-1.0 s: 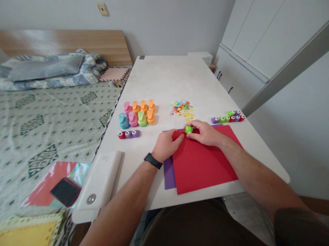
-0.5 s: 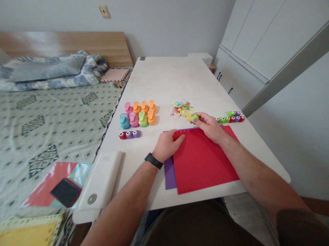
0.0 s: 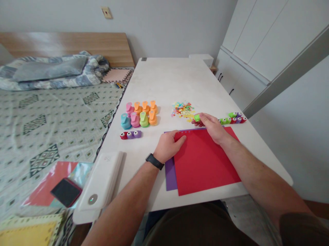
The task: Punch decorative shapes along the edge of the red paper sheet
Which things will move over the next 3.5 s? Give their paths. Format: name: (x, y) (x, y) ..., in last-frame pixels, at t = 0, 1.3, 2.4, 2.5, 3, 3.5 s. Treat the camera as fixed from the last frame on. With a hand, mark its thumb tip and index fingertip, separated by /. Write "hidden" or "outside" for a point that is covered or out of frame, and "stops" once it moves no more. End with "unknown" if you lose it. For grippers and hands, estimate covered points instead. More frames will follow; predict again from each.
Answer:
small green craft punch: (197, 118) (196, 117) (194, 117) (195, 118) (193, 113) (190, 113)
right hand: (201, 114)/(195, 120) (197, 116)/(194, 117) (195, 116)/(193, 117) (196, 116)/(194, 117) (195, 111)/(193, 113) (190, 109)/(189, 114)

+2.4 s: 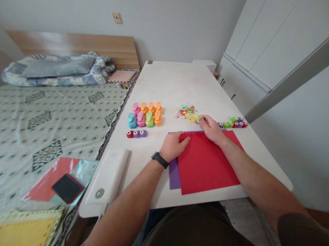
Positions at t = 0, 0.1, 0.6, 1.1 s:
right hand: (200, 119)/(197, 119) (201, 118)/(198, 119) (199, 114)/(197, 116) (195, 111)/(193, 116)

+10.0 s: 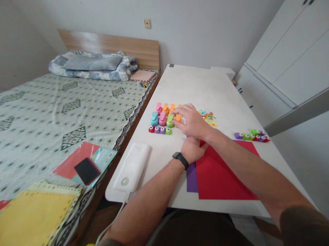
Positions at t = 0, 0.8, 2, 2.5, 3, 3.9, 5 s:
small green craft punch: (254, 132) (254, 132) (254, 132) (256, 129) (241, 126) (222, 134) (218, 136)
right hand: (174, 122)/(170, 116) (255, 127)/(254, 123) (261, 130)/(261, 129) (261, 128)/(261, 129) (247, 129)/(246, 126) (222, 139)/(220, 131) (220, 140)/(217, 133)

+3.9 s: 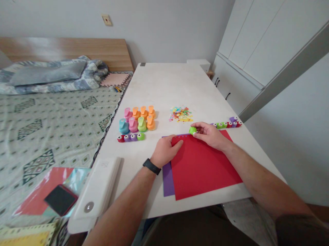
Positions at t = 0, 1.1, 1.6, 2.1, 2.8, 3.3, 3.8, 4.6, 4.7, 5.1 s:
small green craft punch: (193, 130) (190, 132) (190, 135) stops
left hand: (182, 141)/(180, 145) (182, 141)/(179, 146) (182, 141)/(179, 146) (182, 141)/(178, 146) (182, 141)/(179, 145) (182, 141)/(179, 145) (182, 141)/(179, 146) (182, 141)/(180, 145) (183, 141)/(181, 142) (189, 142)/(183, 131)
right hand: (193, 136)/(191, 127) (191, 137)/(188, 129) (191, 140)/(187, 133) (191, 140)/(186, 134) stops

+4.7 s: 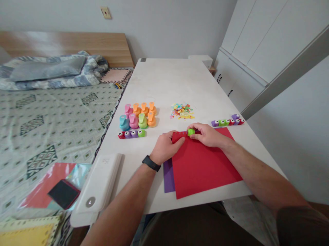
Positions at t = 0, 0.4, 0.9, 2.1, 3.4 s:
small green craft punch: (191, 132) (190, 133) (191, 134) (190, 134) (197, 121)
left hand: (184, 138)/(182, 139) (191, 139)/(184, 128) (196, 140)/(192, 133) (193, 141)/(189, 133) (184, 137)/(184, 135)
right hand: (191, 137)/(188, 133) (191, 137)/(187, 133) (192, 138)/(187, 133) (191, 139)/(186, 134) (201, 118)/(195, 122)

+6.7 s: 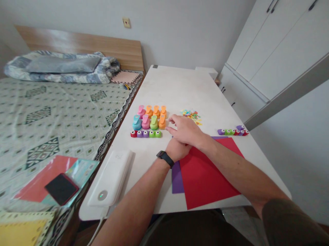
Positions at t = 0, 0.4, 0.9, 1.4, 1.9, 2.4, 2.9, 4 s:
small purple craft punch: (240, 128) (240, 128) (241, 127) (216, 127) (208, 133) (207, 136) (206, 136) (205, 140)
right hand: (168, 128)/(170, 122) (229, 119)/(233, 117) (240, 127)/(243, 127) (216, 127)/(217, 126) (206, 136)/(202, 131) (206, 140)/(202, 133) (205, 142)/(201, 134) (204, 145)/(201, 139)

